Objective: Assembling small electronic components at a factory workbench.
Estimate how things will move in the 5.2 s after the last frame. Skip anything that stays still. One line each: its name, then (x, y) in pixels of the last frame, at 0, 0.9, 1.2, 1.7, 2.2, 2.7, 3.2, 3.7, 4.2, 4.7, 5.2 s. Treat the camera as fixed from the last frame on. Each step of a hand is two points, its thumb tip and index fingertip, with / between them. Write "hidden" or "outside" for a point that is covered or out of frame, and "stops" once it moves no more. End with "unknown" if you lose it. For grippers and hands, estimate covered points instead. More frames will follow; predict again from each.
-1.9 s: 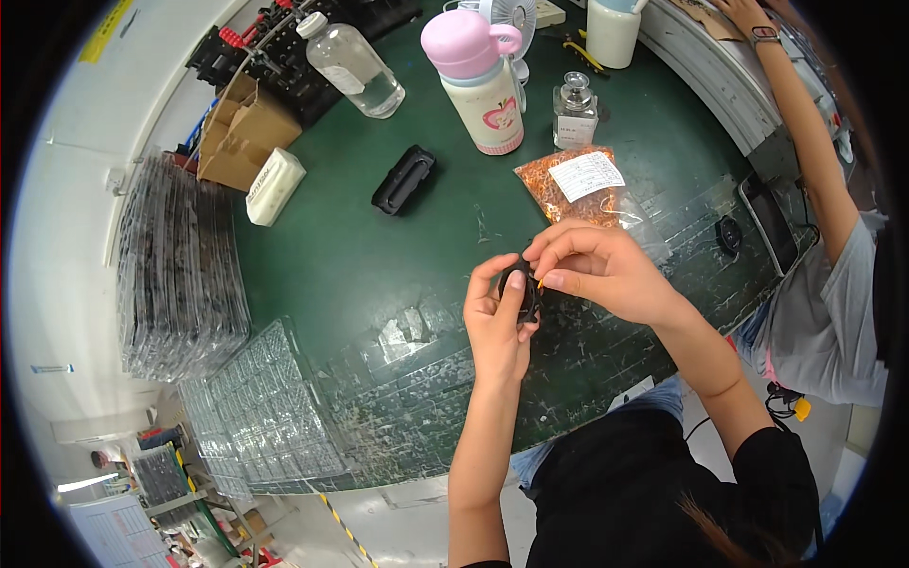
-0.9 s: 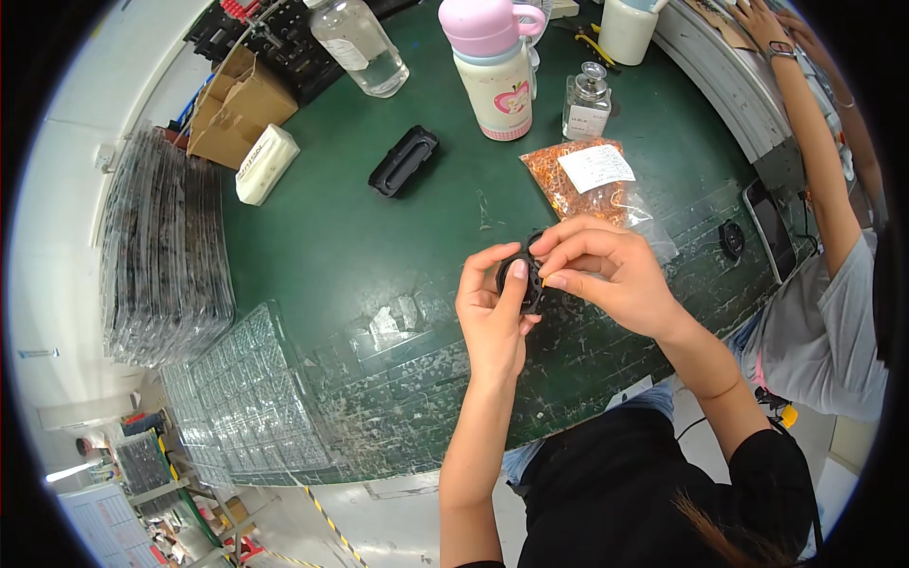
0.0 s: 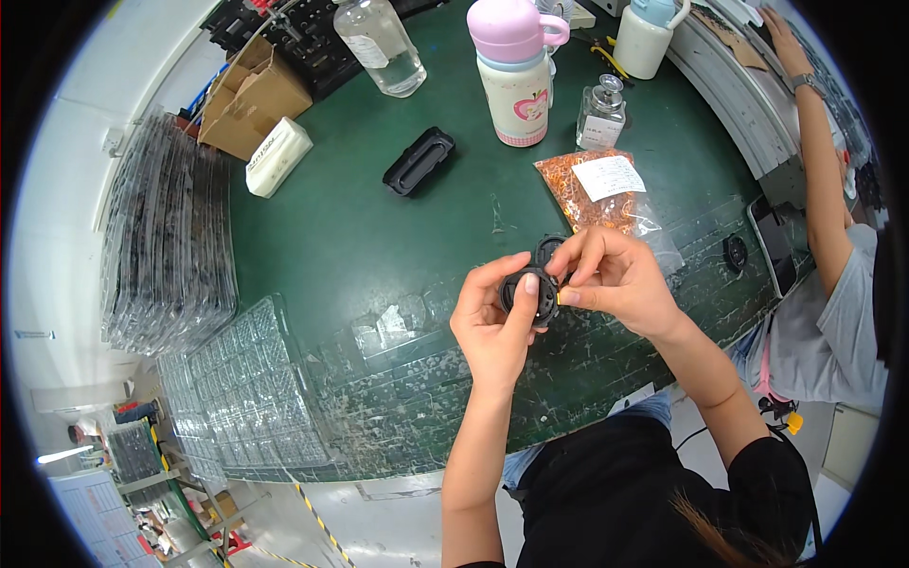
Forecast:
black round watch case: (530, 295) (547, 305) (559, 281) (554, 282) (555, 272) (546, 260) (541, 267) (504, 247) stops
black round watch case: (734, 253) (734, 253) (734, 253) (734, 253) (734, 252) (734, 255) (730, 254) (718, 262) (536, 281) (557, 274) (596, 256)
tiny orange button: (558, 297) (546, 297) (554, 257) hidden hidden hidden hidden hidden hidden hidden hidden
left hand: (530, 277)/(518, 256) (540, 282)/(568, 278) (532, 280)/(528, 242) (551, 291)/(532, 246) (542, 278)/(545, 261) (555, 281)/(537, 229) (550, 291)/(521, 225) (522, 271)/(475, 238) (533, 264)/(525, 259) (560, 260)/(557, 248) (601, 257)/(599, 245)
right hand: (566, 299)/(585, 281) (569, 294)/(554, 267) (578, 269)/(563, 248) (584, 272)/(569, 245) (747, 259)/(746, 251) (736, 267)/(750, 245) (721, 270)/(754, 230) (712, 281)/(741, 231) (632, 311)/(646, 284) (624, 254)/(620, 235) (621, 262)/(622, 250)

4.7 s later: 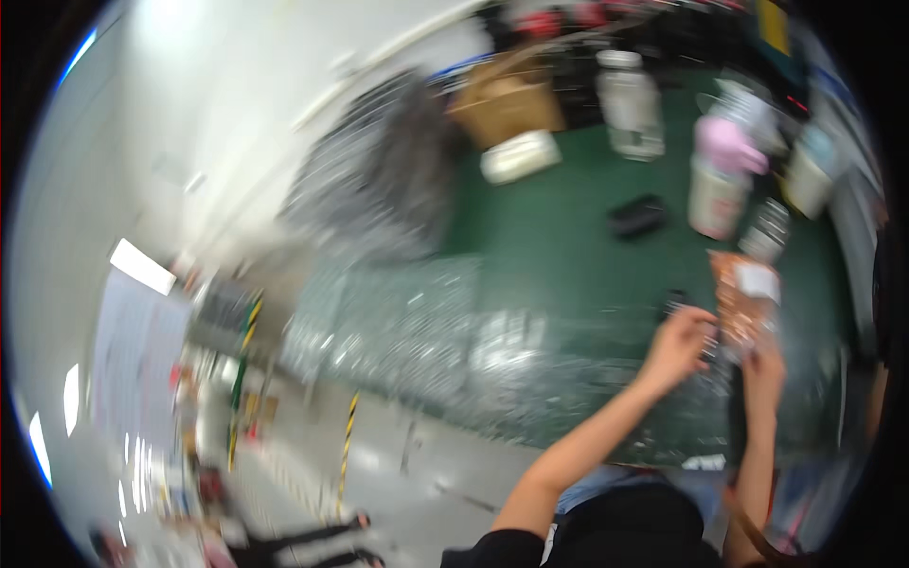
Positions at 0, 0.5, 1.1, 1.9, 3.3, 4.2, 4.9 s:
black round watch case: (706, 341) (733, 348) (730, 355) (696, 331) (698, 331) (710, 338) (711, 328)
left hand: (713, 329)/(715, 320) (738, 344)/(741, 335) (740, 342)/(740, 335) (697, 312)/(698, 307) (699, 315)/(699, 307) (708, 322)/(719, 320) (694, 321)/(711, 319)
right hand: (753, 354)/(756, 336) (753, 346)/(756, 338) (767, 352)/(769, 344) (727, 333)/(722, 326) (718, 340)/(718, 332) (720, 333)/(724, 316) (721, 335)/(720, 314)

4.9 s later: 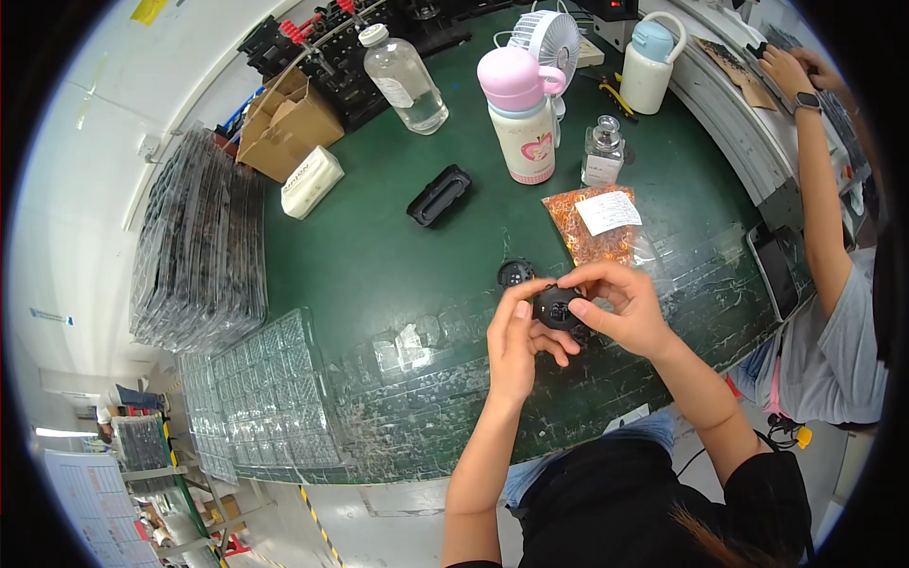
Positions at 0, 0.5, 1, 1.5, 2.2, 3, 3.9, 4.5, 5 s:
black round watch case: (558, 307) (564, 318) (524, 277) (502, 270) stops
left hand: (536, 304)/(559, 289) (555, 312)/(552, 284) (516, 291)/(516, 259) (683, 365)/(702, 346) (692, 366)/(699, 343) (711, 352)/(703, 350) (722, 337)/(712, 314) (720, 361)/(708, 346) (731, 348)/(734, 305)
right hand: (576, 309)/(565, 286) (580, 308)/(568, 283) (693, 201)/(667, 171) (708, 196)/(696, 180) (696, 197)/(684, 184) (686, 191)/(673, 176) (686, 185)/(672, 169) (685, 188)/(671, 172) (693, 192)/(684, 178)

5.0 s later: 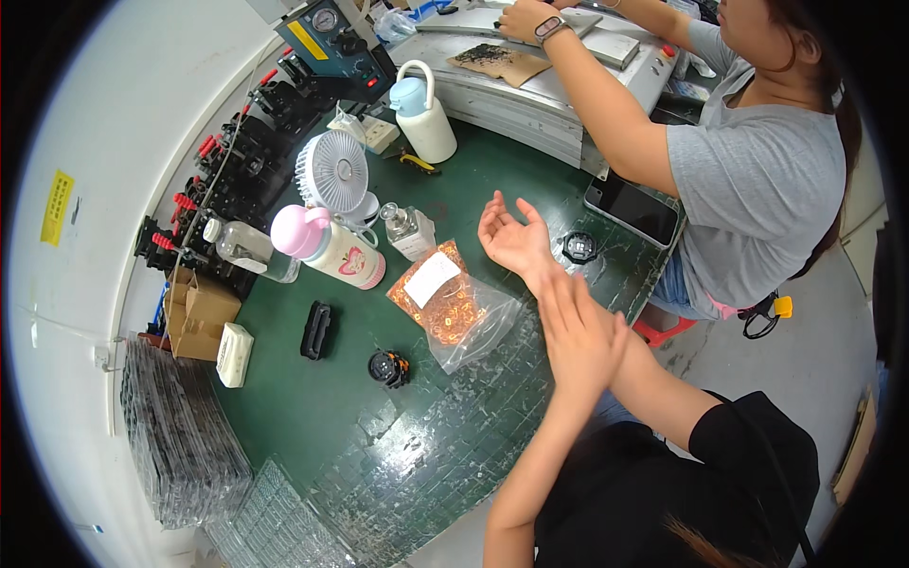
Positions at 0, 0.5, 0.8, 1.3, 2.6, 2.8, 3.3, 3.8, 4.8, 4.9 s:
black round watch case: (579, 247) (579, 247) (582, 242) (570, 231) (407, 370) (409, 373) (425, 371) (426, 368) (419, 371) (419, 371)
left hand: (616, 313)/(588, 279) (572, 269)/(535, 237) (603, 260)/(591, 248) (573, 244)/(573, 246) (393, 360)/(395, 347) (396, 358)/(402, 344) (407, 357)/(413, 344) (410, 355)/(415, 344) (404, 358)/(406, 346) (404, 358)/(406, 346)
right hand: (516, 199)/(499, 195) (529, 189)/(509, 183) (522, 198)/(505, 194) (493, 208)/(478, 209) (463, 332)/(458, 326) (452, 336)/(449, 329) (430, 354)/(424, 348) (431, 359)/(425, 355) (433, 368)/(430, 360) (433, 368)/(431, 360)

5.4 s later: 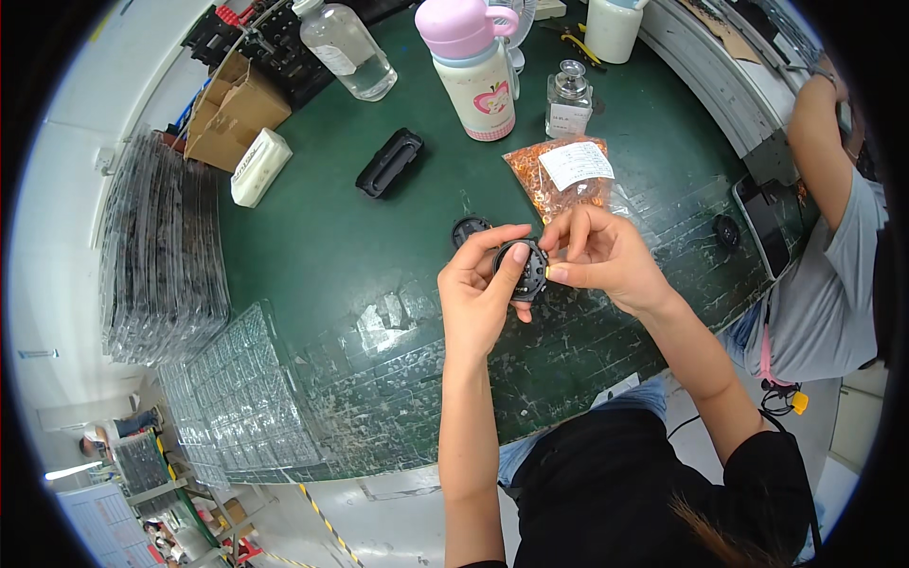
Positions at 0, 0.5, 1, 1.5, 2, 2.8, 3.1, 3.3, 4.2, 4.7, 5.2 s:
black round watch case: (523, 270) (526, 280) (541, 277) (543, 270) (509, 262) (483, 241) (464, 243) stops
black round watch case: (726, 231) (726, 231) (726, 231) (726, 231) hidden hidden hidden (742, 245) (626, 254) (479, 243) (493, 239)
tiny orange button: (547, 271) (553, 284) (553, 285) (541, 243) hidden hidden hidden hidden hidden hidden hidden
left hand: (521, 247)/(523, 231) (528, 256)/(529, 240) (534, 254)/(545, 243) (509, 251)/(526, 232) (503, 256)/(492, 223) (446, 242)/(444, 220) (477, 256)/(477, 231) (493, 255)/(470, 214) (591, 267)/(555, 228) (478, 229)/(460, 219) (496, 230)/(470, 216)
right hand: (556, 277)/(576, 257) (558, 293)/(579, 262) (559, 286)/(564, 252) (559, 261)/(551, 236) (669, 144)/(635, 164) (702, 160)/(701, 153) (758, 222)/(750, 218) (735, 248)/(739, 234) (637, 290)/(642, 284) (611, 276)/(601, 262) (592, 258)/(588, 241)

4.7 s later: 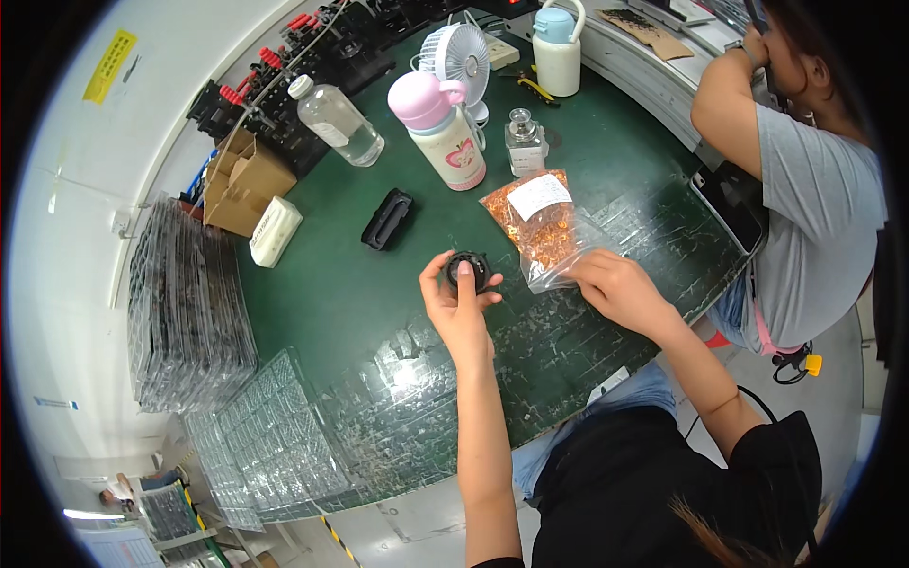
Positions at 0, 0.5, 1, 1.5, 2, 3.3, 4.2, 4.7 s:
black round watch case: (467, 273) (478, 269) (491, 275) (492, 281) (496, 284) (494, 288) (505, 291) (516, 275)
tiny orange button: hidden hidden hidden hidden (510, 268) (509, 277) (513, 291) (510, 258)
left hand: (464, 262)/(450, 256) (479, 260)/(458, 252) (478, 259)/(484, 243) (480, 262)/(489, 246) (485, 263)/(492, 248) (483, 266)/(487, 251) (498, 271)/(502, 248) (493, 279)/(489, 245)
right hand: (585, 283)/(574, 273) (571, 273)/(565, 259) (566, 293)/(564, 282) (521, 250)/(515, 242) (520, 264)/(513, 260) (519, 280)/(521, 268) (518, 291)/(511, 263) (520, 263)/(518, 245)

